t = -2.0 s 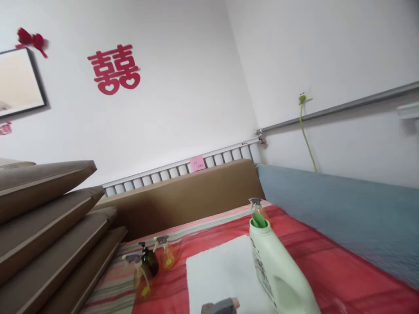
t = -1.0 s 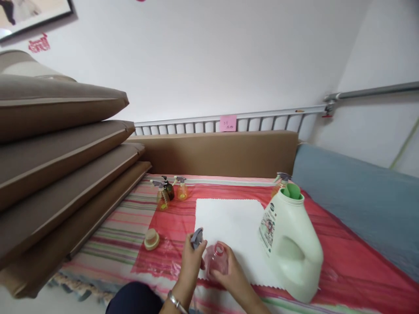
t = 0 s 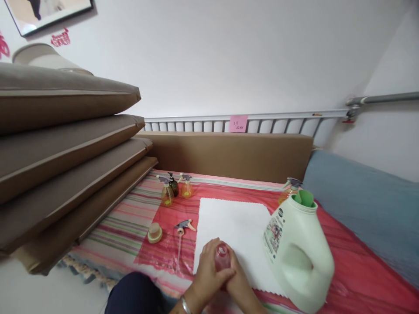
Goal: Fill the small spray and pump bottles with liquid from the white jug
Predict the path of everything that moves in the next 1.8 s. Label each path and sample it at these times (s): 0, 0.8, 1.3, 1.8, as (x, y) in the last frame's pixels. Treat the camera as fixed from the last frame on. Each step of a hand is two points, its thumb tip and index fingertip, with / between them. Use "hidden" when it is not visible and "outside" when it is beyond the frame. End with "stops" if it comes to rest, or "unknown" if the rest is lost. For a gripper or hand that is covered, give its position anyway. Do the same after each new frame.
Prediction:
white jug with green spout: (299, 252) (294, 246) (304, 274) (296, 292)
right hand: (217, 265)/(220, 243) (301, 248)/(306, 263) (319, 267)/(345, 294) (301, 286)/(319, 303)

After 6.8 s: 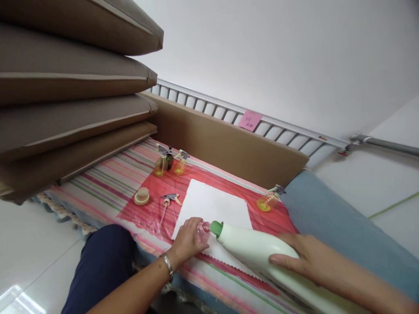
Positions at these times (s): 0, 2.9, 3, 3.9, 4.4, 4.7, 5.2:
pink translucent bottle: (202, 234) (186, 197) (190, 204) (195, 215) stops
gray and pink spray head: (171, 199) hidden (251, 187) (202, 197) (204, 199) (207, 196) (204, 199)
white jug with green spout: (275, 262) (215, 194) stops
left hand: (204, 244)/(204, 222) (188, 208)/(186, 186) (192, 216)/(190, 193) (196, 230)/(196, 203) stops

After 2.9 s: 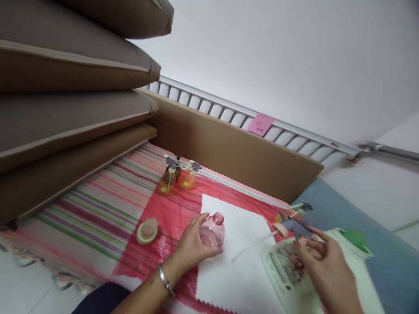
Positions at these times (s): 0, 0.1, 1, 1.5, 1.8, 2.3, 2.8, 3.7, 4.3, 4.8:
pink translucent bottle: (212, 232) (218, 241) (226, 257) (225, 257) (226, 258) (225, 258) stops
gray and pink spray head: hidden (329, 234) (246, 241) (254, 249) (261, 246) (253, 248) (254, 246) (250, 250) (241, 247) (240, 246)
left hand: (217, 250)/(209, 215) (224, 261)/(215, 224) (232, 284)/(222, 236) (233, 287)/(223, 237) (233, 287)/(224, 237) (232, 287)/(223, 236) (232, 286)/(223, 236) (232, 287)/(223, 237) (232, 288)/(224, 238) (238, 267)/(234, 244)

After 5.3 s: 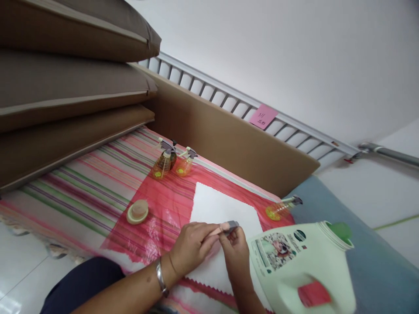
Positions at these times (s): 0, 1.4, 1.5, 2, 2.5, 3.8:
left hand: (218, 237)/(224, 228) (213, 227)/(220, 223) stops
right hand: (220, 228)/(223, 228) (218, 232)/(219, 218) stops

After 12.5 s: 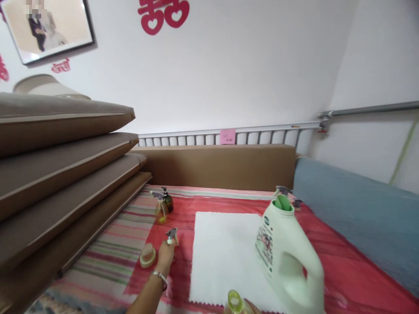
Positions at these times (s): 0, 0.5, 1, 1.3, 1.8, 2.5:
white jug with green spout: (288, 257) (288, 257) (288, 257) (284, 258) (299, 265) (299, 304)

